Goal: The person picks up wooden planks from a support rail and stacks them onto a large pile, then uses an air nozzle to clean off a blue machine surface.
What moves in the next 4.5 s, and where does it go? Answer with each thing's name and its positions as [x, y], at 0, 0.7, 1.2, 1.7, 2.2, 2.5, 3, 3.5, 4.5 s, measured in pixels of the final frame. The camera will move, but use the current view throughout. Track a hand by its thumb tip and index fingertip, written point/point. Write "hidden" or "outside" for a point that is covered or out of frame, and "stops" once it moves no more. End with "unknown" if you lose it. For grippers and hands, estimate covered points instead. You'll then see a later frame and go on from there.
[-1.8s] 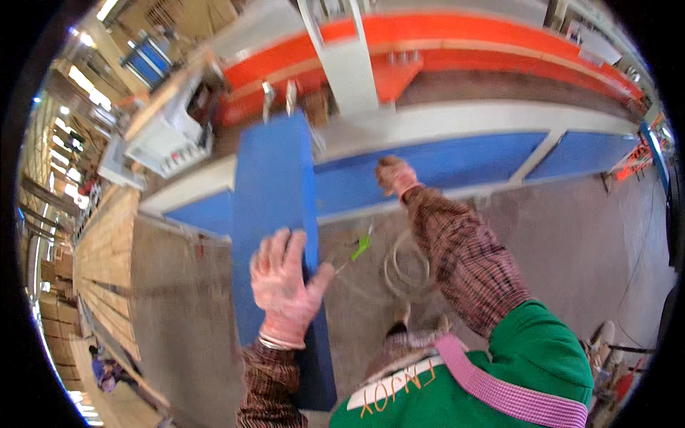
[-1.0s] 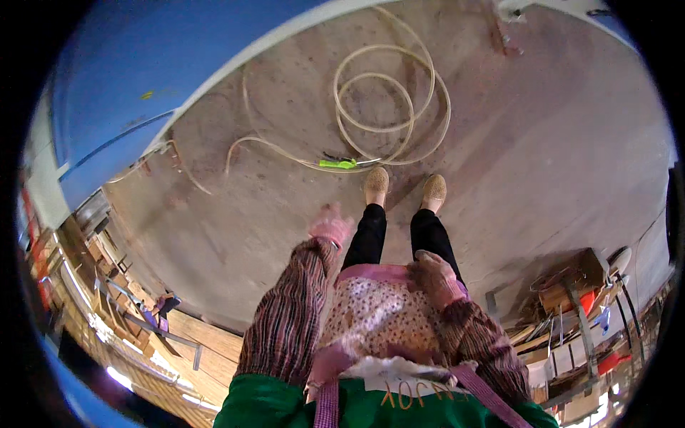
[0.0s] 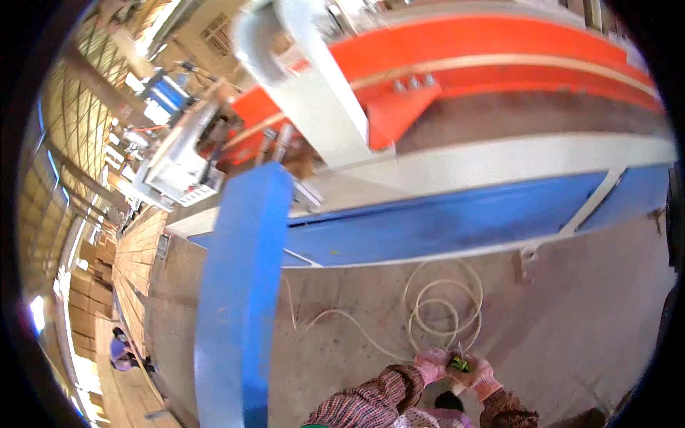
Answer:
green air blow gun with hose: [459, 365] [292, 54] [283, 84] [283, 84] [283, 84] [283, 84] [283, 84] hidden hidden
left hand: [448, 365]/[447, 358] [259, 309]/[234, 283] [274, 314]/[253, 282] [374, 409]/[380, 390] outside outside outside outside [158, 406]/[159, 408]
right hand: [448, 370]/[453, 352] [311, 61]/[336, 56] [375, 199]/[388, 151] [485, 363]/[490, 350] [411, 362]/[415, 345] [326, 376]/[333, 346] [186, 413]/[187, 397] outside/[206, 427] [164, 403]/[169, 400]

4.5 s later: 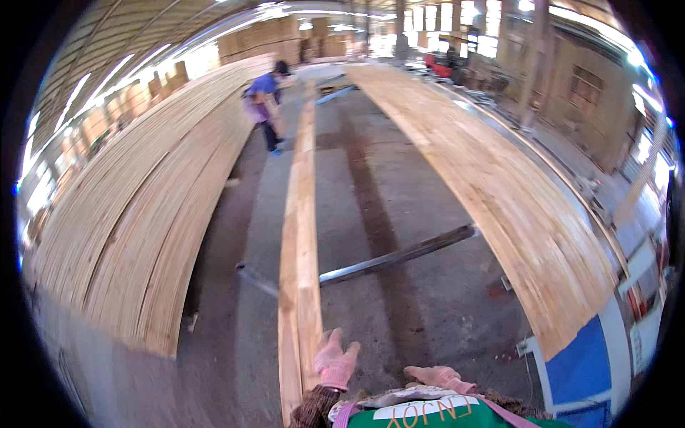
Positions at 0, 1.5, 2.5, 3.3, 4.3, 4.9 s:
left hand: [356, 348]/[337, 335] [385, 277]/[371, 264] [373, 272]/[370, 271] [371, 285]/[361, 281] [377, 284]/[369, 280] [379, 283]/[371, 279]
right hand: [406, 385]/[407, 378] [485, 94]/[491, 96] [398, 251]/[413, 256] [392, 253]/[402, 256] [399, 254]/[408, 252] [400, 252]/[408, 247]

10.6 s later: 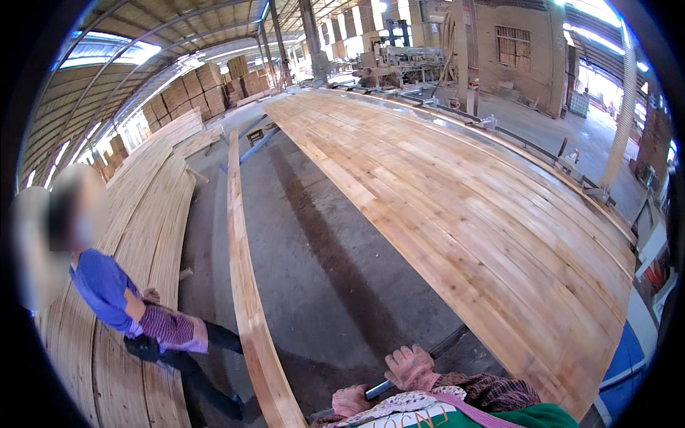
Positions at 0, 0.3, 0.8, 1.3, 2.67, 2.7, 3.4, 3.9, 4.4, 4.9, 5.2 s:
thick bundle of long wooden planks: [242, 278] [242, 278] [242, 278] [242, 278] outside outside outside outside outside outside outside
left hand: [377, 400]/[367, 393] [375, 400]/[367, 394] [383, 397]/[375, 391] [381, 410]/[364, 396] outside outside outside outside outside unknown
right hand: [390, 375]/[396, 362] [389, 375]/[393, 361] [380, 380]/[385, 368] [435, 395]/[439, 380] outside outside outside outside [551, 399]/[571, 376] outside outside

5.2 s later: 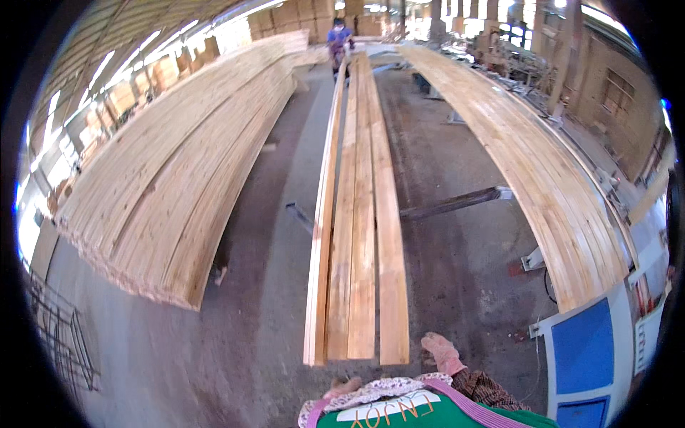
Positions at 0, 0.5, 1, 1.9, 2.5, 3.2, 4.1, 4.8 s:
thick bundle of long wooden planks: [354, 209] [356, 197] [355, 211] [338, 213] [330, 207] [332, 204] [231, 208] [135, 177]
left hand: [354, 373]/[360, 374] [347, 358]/[355, 363] [358, 360]/[366, 363] [299, 368]/[309, 378] [319, 354]/[305, 349] [344, 361]/[306, 355] [198, 329]/[218, 330] [96, 254]/[109, 261]
right hand: [425, 340]/[426, 336] [406, 352]/[407, 352] [394, 349]/[397, 348] [341, 344]/[341, 346] [316, 350]/[343, 338] [343, 336]/[324, 340] [236, 311]/[229, 307] [117, 243]/[121, 255]

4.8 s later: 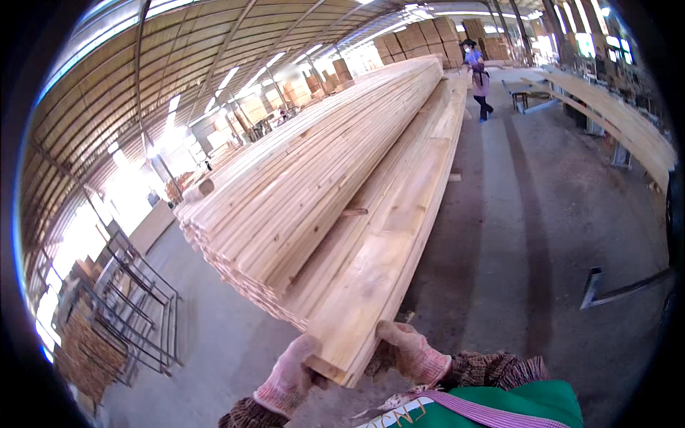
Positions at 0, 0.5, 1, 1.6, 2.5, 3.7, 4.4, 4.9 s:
thick bundle of long wooden planks: [417, 198] [271, 161] [267, 158] [270, 152] [270, 152] hidden hidden hidden
thin bundle of long wooden planks: [599, 121] [599, 121] [599, 121] [599, 121] [599, 121] [599, 121] [659, 173] hidden
left hand: [308, 336]/[331, 343] [189, 214]/[215, 215] [194, 213]/[216, 217] [139, 239]/[142, 245] [387, 294]/[390, 301] unknown
right hand: [379, 323]/[363, 334] [239, 218]/[238, 249] [231, 209]/[229, 233] [217, 224]/[220, 202] [518, 427]/outside unknown

